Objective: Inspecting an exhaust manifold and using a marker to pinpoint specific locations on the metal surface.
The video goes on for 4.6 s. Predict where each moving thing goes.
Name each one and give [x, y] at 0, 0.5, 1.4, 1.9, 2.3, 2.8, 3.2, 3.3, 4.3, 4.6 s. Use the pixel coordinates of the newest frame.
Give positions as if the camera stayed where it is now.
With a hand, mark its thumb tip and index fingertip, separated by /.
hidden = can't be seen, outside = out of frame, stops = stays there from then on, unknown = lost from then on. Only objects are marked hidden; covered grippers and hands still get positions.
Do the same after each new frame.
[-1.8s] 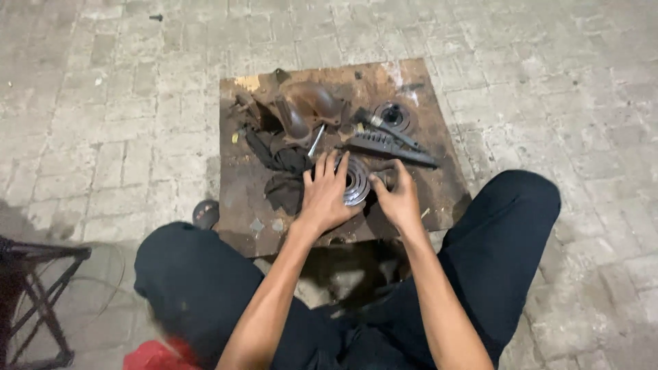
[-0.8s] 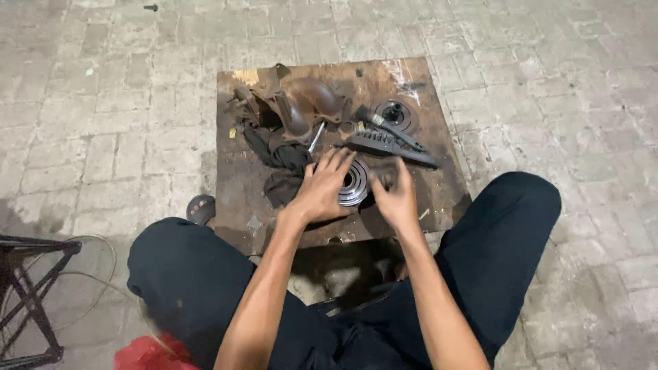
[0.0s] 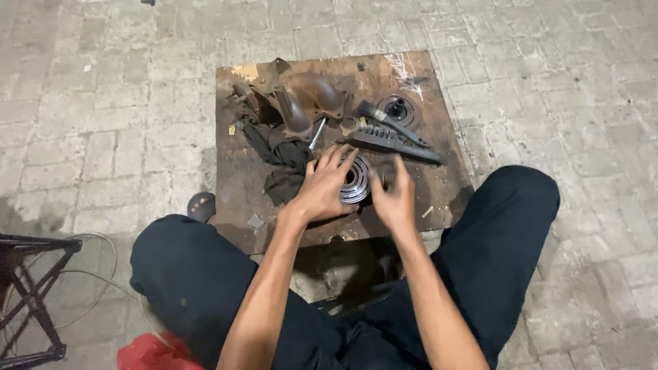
small dark piece of sandpaper: [386, 175] [381, 162] [382, 166] [376, 189] [375, 185] [375, 187] [372, 194] [380, 174] [380, 180] [382, 160]
left hand: [356, 211]/[355, 151] [351, 211]/[353, 149] [354, 207]/[351, 147] [355, 207]/[353, 146] [354, 205]/[353, 146] [356, 202]/[351, 145] [358, 198]/[349, 145] stops
right hand: [370, 173]/[374, 161] [370, 165]/[377, 149] [373, 167]/[374, 156] [365, 189]/[363, 179] [365, 184]/[362, 174] [362, 185]/[376, 172] [364, 189]/[363, 180] [372, 171]/[368, 163] [361, 185]/[372, 164] [370, 162]/[375, 146]

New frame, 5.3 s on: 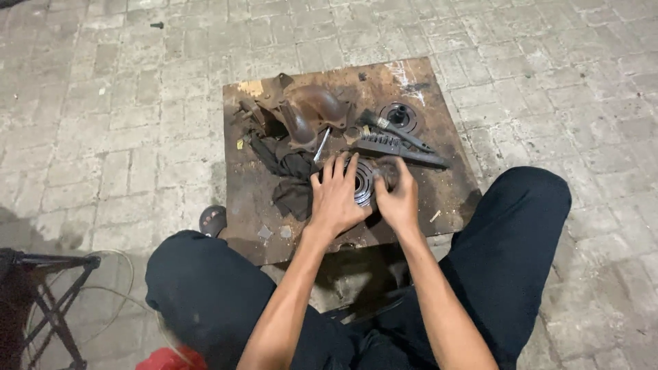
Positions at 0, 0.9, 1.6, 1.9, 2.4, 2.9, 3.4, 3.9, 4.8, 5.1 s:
small dark piece of sandpaper: [387, 173] [386, 167] [384, 190] [385, 186] [382, 196] [385, 192] [385, 178] stops
right hand: [377, 177]/[378, 162] [377, 169]/[378, 156] [369, 193]/[373, 177] [372, 186]/[373, 171] [372, 196]/[368, 185] [366, 196]/[376, 175] [375, 183]/[380, 164] [374, 173]/[384, 157] [371, 174]/[375, 161] [375, 175]/[380, 155]

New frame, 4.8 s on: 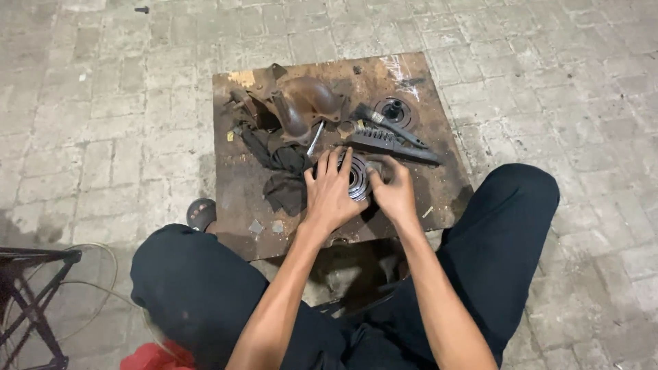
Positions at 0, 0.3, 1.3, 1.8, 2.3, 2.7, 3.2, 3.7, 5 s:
right hand: [367, 171]/[370, 158] [370, 172]/[376, 151] [368, 167]/[376, 147] [362, 167]/[377, 149] [370, 174]/[374, 162] [376, 165]/[380, 155] [374, 175]/[381, 171] [372, 168]/[375, 166] [377, 162]/[388, 155]

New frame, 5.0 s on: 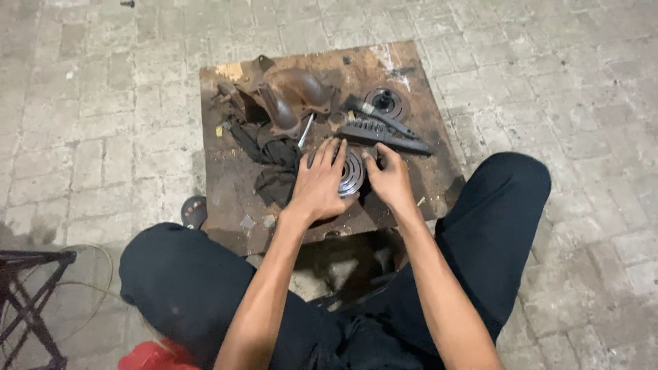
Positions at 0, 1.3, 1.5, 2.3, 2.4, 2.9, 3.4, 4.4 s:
small dark piece of sandpaper: [375, 157] [369, 185] [367, 155] [369, 153] [369, 158] [372, 177] stops
right hand: [367, 151]/[379, 145] [361, 185]/[370, 174] [362, 153]/[366, 145] [362, 152]/[363, 152] [363, 155]/[369, 148] [362, 173]/[372, 165] [361, 175]/[371, 166] [362, 181]/[366, 171]

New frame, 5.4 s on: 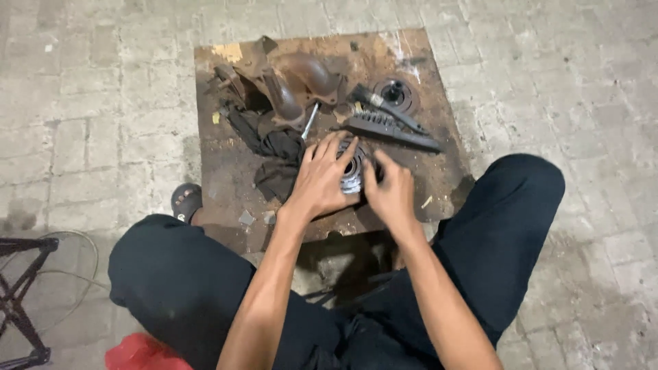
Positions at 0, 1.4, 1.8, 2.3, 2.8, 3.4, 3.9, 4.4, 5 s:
small dark piece of sandpaper: [373, 168] [391, 171] [377, 180] [376, 172] [375, 151] [374, 179] [374, 179] [378, 153] [376, 157]
left hand: [357, 198]/[356, 139] [349, 198]/[359, 141] [354, 196]/[343, 137] [357, 188]/[343, 131] [355, 190]/[344, 133] [358, 192]/[347, 133] stops
right hand: [364, 163]/[370, 156] [394, 163]/[394, 164] [365, 176]/[373, 168] [367, 169]/[376, 159] [370, 146]/[376, 139] [359, 177]/[367, 165] [360, 174]/[368, 166] [373, 148]/[379, 138] [370, 158]/[376, 142]

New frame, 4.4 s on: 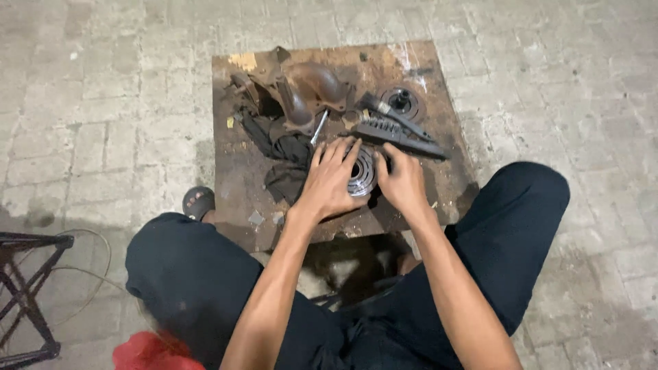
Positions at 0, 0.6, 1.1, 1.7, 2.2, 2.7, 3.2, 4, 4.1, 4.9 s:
small dark piece of sandpaper: [385, 160] [383, 163] [386, 179] [385, 152] [388, 151] [392, 165] [388, 182] stops
left hand: [365, 199]/[359, 141] [365, 203]/[359, 140] [367, 202]/[362, 140] [368, 202]/[363, 143] [367, 203]/[363, 141] [350, 208]/[367, 154] [377, 195]/[349, 140] [369, 195]/[350, 140] stops
right hand: [380, 155]/[386, 146] [377, 164]/[383, 149] [377, 175]/[384, 166] [381, 147]/[388, 139] [383, 146]/[389, 139] [392, 173]/[400, 163] [381, 182]/[389, 186] [372, 179]/[383, 170] [379, 173]/[397, 160] [377, 175]/[396, 160]

